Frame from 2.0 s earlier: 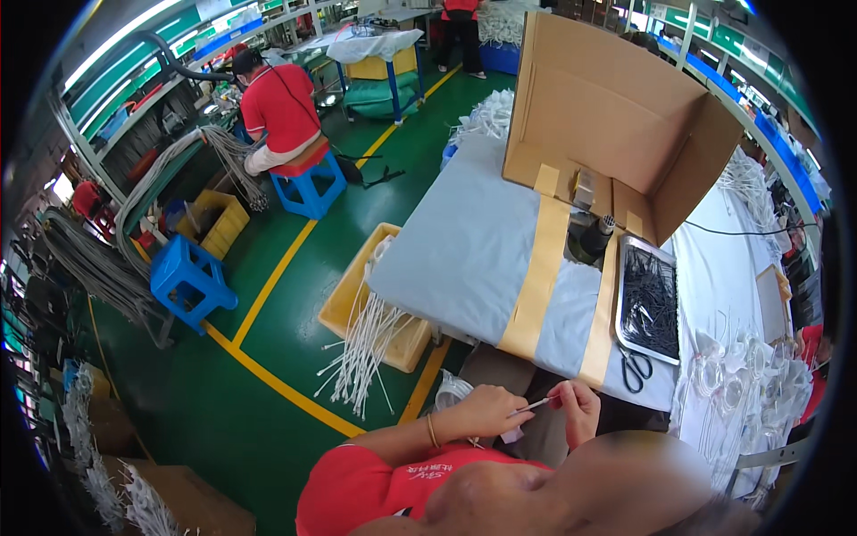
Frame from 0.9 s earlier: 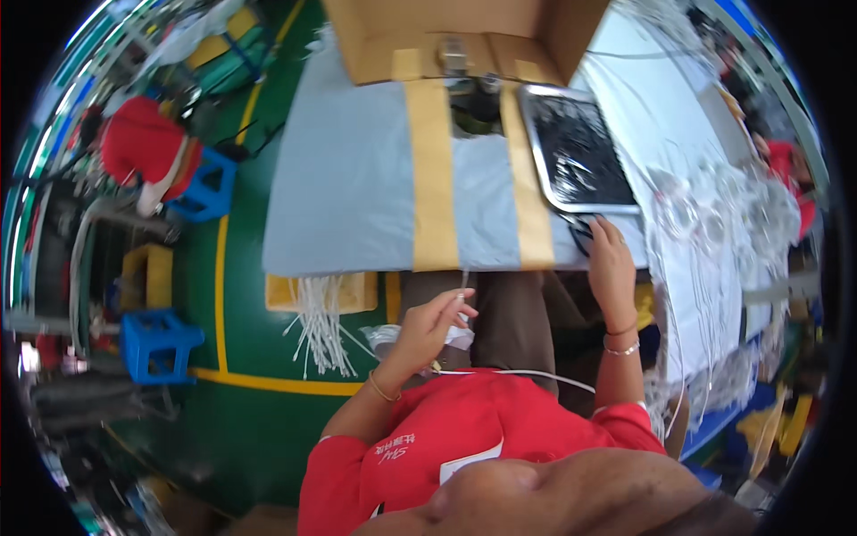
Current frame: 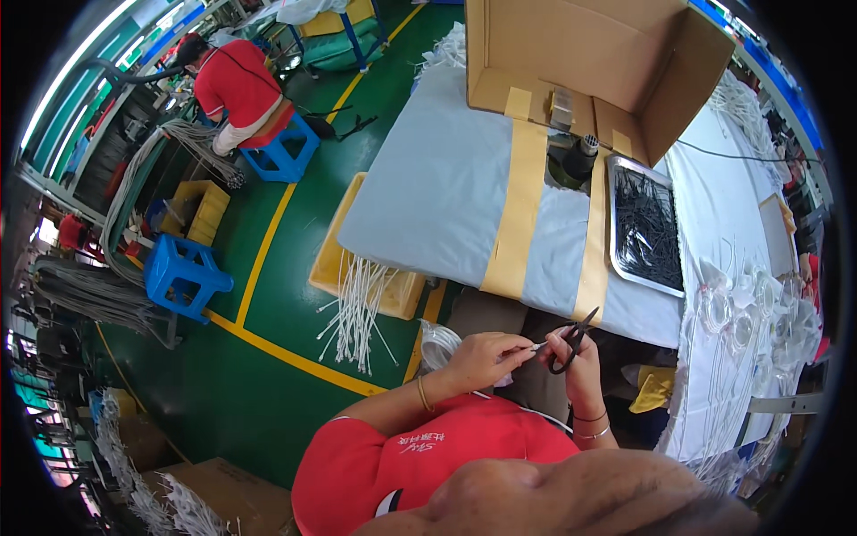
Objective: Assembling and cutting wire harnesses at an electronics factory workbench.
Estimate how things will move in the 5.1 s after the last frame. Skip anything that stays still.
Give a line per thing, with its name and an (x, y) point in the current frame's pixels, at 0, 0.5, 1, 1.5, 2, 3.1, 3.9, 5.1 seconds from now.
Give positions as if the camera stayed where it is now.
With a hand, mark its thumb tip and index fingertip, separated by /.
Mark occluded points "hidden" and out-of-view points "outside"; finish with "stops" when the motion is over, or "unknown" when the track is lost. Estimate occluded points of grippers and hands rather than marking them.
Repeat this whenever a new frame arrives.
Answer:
black scissors: (573, 340) (575, 344) (573, 342) (574, 352) (567, 343) (566, 335) (569, 333) (552, 358)
left hand: (527, 354)/(529, 346) (525, 349)/(528, 343) (524, 353)/(524, 345) (525, 355)/(525, 348) (509, 343)/(508, 338) (520, 353)/(522, 354) (524, 357)/(524, 354) (508, 347)/(515, 351)
right hand: (553, 335)/(553, 342) (554, 337)/(553, 337) (552, 335)/(551, 337) (556, 340)/(558, 340) (545, 335)/(545, 337) (546, 324)/(551, 333) (547, 328)/(550, 332) (537, 351)/(527, 349)

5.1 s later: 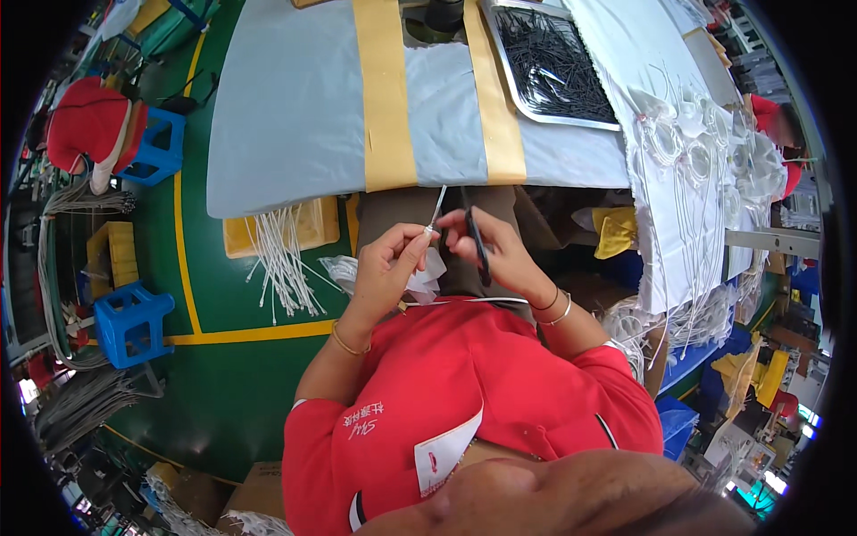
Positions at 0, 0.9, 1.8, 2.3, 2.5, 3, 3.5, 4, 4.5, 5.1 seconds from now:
white cable with bagged coil: (423, 275) (420, 279) (434, 286) (437, 279) (437, 275) (432, 286) (435, 289) (442, 279) (440, 289) (440, 279)
black scissors: (475, 237) (463, 260) (491, 217) (484, 231) (483, 204) (481, 212) (478, 208) (497, 221) (495, 217) (571, 215)
left hand: (422, 238)/(434, 240) (422, 240)/(432, 246) (441, 243)/(451, 252) (438, 231)/(446, 239) (441, 235)/(445, 239) (429, 233)/(439, 253) (435, 237)/(443, 258) (452, 239)/(453, 244) (450, 243)/(457, 255) (443, 235)/(451, 240)
right hand: (456, 233)/(447, 232) (447, 274)/(477, 263) (459, 231)/(451, 228) (455, 225)/(450, 217) (456, 207)/(447, 217) (454, 214)/(440, 224) (455, 220)/(444, 228) (468, 225)/(459, 213) (483, 215)/(480, 205) (568, 219)/(572, 202)

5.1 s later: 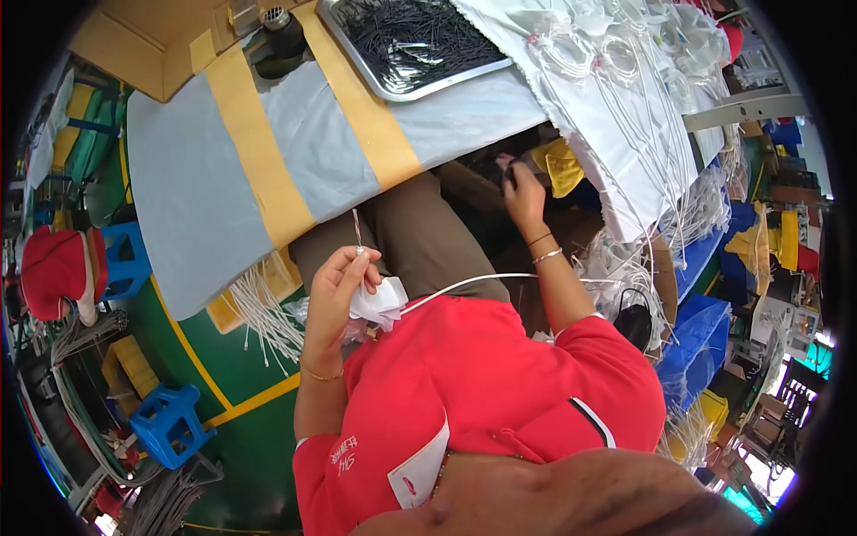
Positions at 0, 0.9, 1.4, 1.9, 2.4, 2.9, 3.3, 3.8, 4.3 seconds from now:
white cable with bagged coil: (379, 301) (372, 294) (372, 293) (367, 295) (365, 292) (366, 297) (362, 296) (362, 285) (360, 288)
black scissors: (509, 172) (411, 136) stops
left hand: (365, 259)/(376, 259) (362, 258)/(362, 242) (367, 257)/(362, 242) (360, 257)/(360, 243) (353, 242)/(352, 231) (337, 243)/(349, 239) (349, 253)/(349, 245) (329, 242)/(324, 240) (330, 248)/(325, 245)
right hand: (508, 176)/(504, 158) (370, 229)/(366, 215) (368, 232)/(369, 229) (366, 234)/(366, 232) (370, 235)/(367, 231) (369, 238)/(367, 235) (370, 234)/(366, 243) (375, 468)/(334, 450) (343, 461)/(309, 443)

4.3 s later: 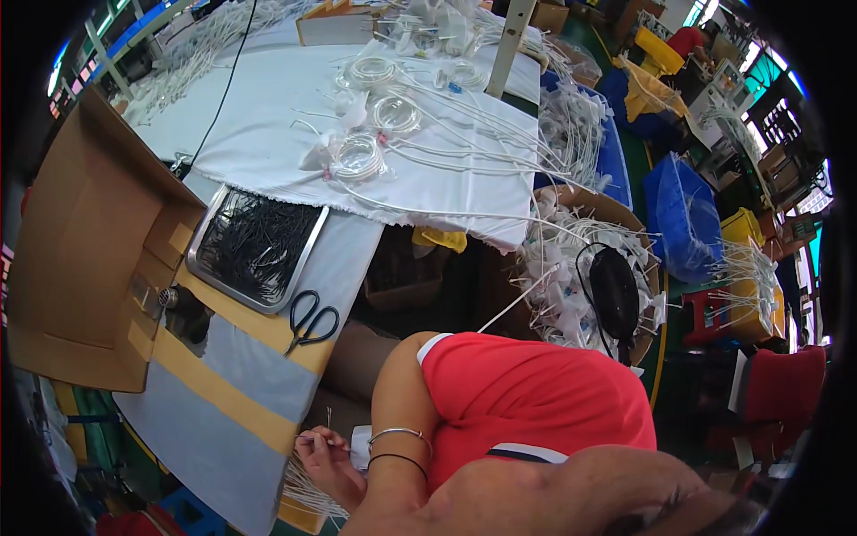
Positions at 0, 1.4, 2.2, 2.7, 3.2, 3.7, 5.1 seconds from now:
small black heat-shrink tube: hidden hidden hidden (273, 253) (327, 407) (329, 422) (326, 416)
right hand: outside (257, 296)/(249, 288) (277, 234)/(281, 230) (274, 242)/(271, 249) (332, 398)/(322, 396) (335, 415)/(329, 409) (332, 407)/(323, 404)

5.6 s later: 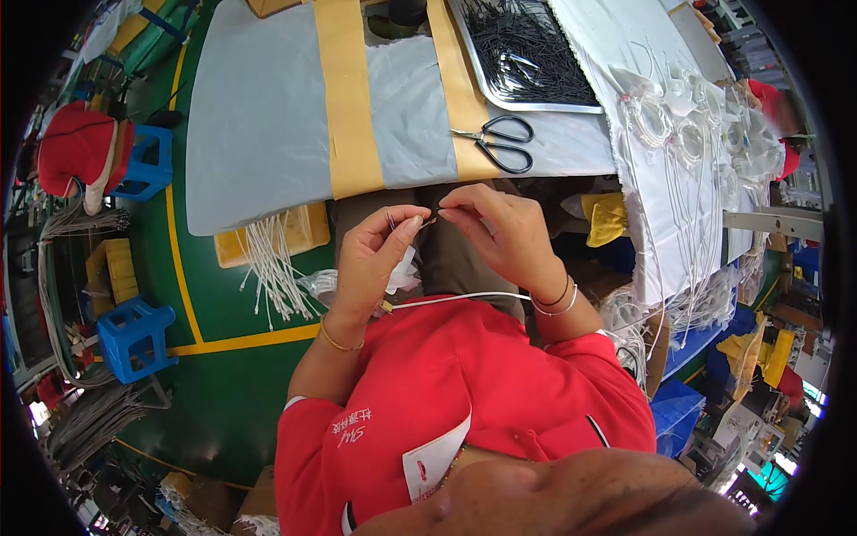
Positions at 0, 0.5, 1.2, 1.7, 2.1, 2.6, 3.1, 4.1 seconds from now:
small black heat-shrink tube: (433, 217) (426, 222) (427, 220) (433, 219) (433, 216) (419, 221) (415, 214) (415, 210)
right hand: (449, 218)/(452, 207) (439, 226)/(446, 216) (442, 221)/(445, 212) (450, 219)/(452, 211) (448, 217)/(452, 209) (432, 224)/(431, 208) (432, 217)/(432, 207) (426, 212)/(431, 201)

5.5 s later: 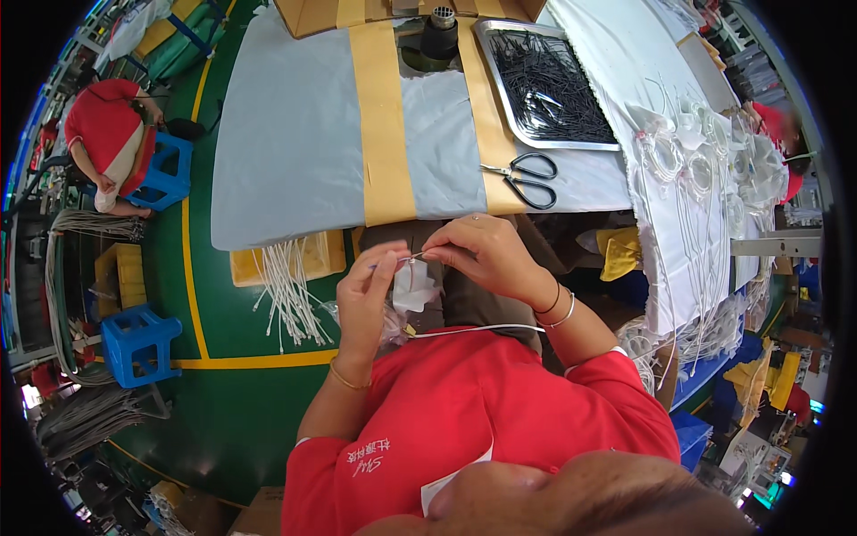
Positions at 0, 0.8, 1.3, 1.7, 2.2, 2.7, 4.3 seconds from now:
white cable with bagged coil: (411, 287) (417, 294) (415, 292) (415, 291) (417, 291) (435, 281) (407, 85)
small black heat-shrink tube: (416, 255) (424, 255) (420, 253) (419, 251) (417, 252) (433, 238) (432, 26)
left hand: (381, 255)/(398, 239) (414, 264)/(424, 275) (411, 262)/(423, 270) (410, 261)/(422, 269) (412, 269)/(413, 268) (431, 261)/(430, 258) (433, 31)/(434, 40)
right hand: (433, 260)/(433, 250) (440, 232)/(435, 228) (429, 240)/(425, 235) (430, 242)/(428, 240) (429, 261)/(430, 263) (444, 249)/(440, 253) (490, 250)/(497, 231)

